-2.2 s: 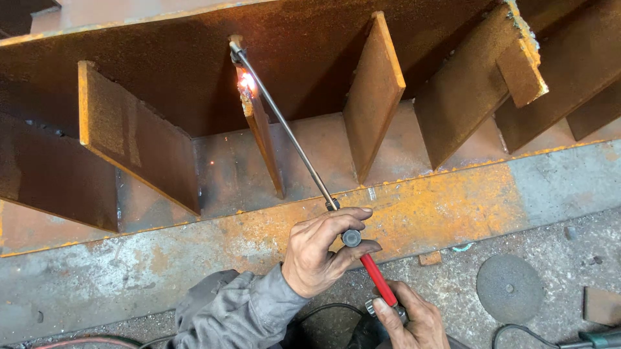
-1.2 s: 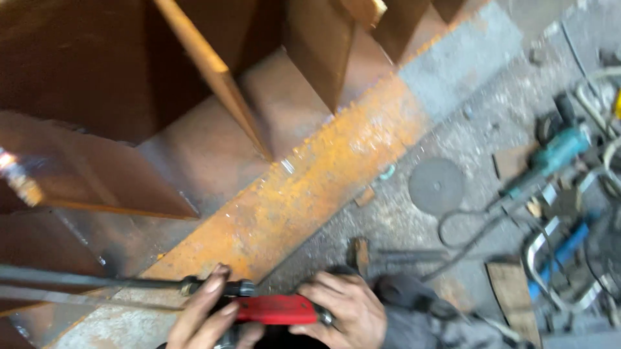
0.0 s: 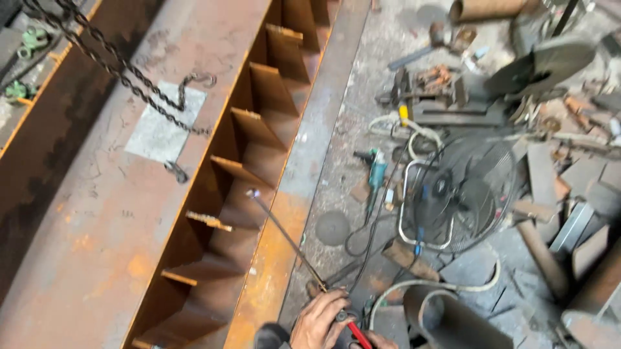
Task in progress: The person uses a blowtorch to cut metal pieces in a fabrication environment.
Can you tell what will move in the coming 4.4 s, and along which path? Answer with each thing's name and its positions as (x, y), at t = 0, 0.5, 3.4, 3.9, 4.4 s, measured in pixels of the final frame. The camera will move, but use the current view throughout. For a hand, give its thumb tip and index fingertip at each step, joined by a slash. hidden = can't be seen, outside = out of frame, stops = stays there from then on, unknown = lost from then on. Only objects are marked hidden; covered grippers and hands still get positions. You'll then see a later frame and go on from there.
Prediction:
red-handled cutting torch: (317, 279) hidden hidden hidden outside
green and red twin gas hose: hidden hidden (361, 289) (408, 247) (372, 158)
left hand: (348, 323)/(342, 306) (363, 200)/(357, 184) (378, 261)/(376, 258) (423, 214)/(423, 204) (422, 72)/(426, 69)

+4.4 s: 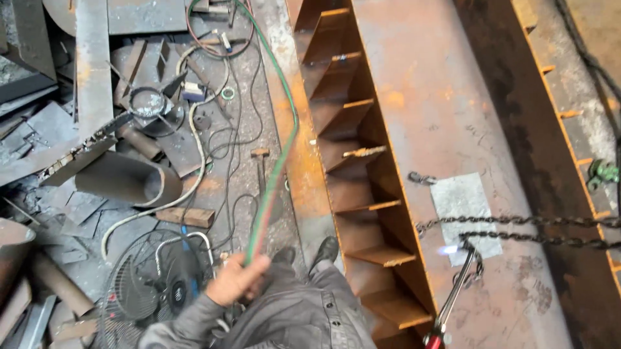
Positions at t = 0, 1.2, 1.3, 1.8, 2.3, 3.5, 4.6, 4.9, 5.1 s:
red-handled cutting torch: (451, 299) (376, 220) (366, 210) (339, 179) (330, 177) stops
green and red twin gas hose: (264, 218) (240, 156) stops
left hand: (265, 263)/(261, 276) (341, 236)/(340, 215) (354, 230)/(355, 205) (341, 207)/(343, 192) (333, 200)/(334, 189) stops
right hand: (413, 332)/(419, 330) (365, 259)/(369, 257) (355, 248)/(360, 245) (330, 224)/(341, 217) (328, 219)/(337, 212) stops

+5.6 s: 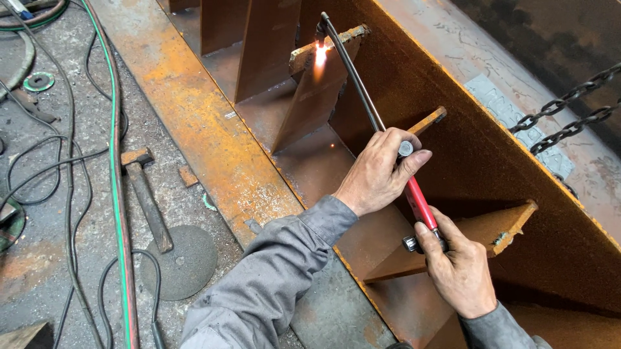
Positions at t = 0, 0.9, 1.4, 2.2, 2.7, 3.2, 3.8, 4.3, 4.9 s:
left hand: (426, 158)/(414, 145) (424, 155)/(412, 144) (424, 155)/(412, 144) (424, 156)/(411, 144) (423, 157)/(410, 143) (425, 160)/(411, 145) (417, 157)/(417, 130) (416, 156)/(416, 139) (421, 160)/(412, 141)

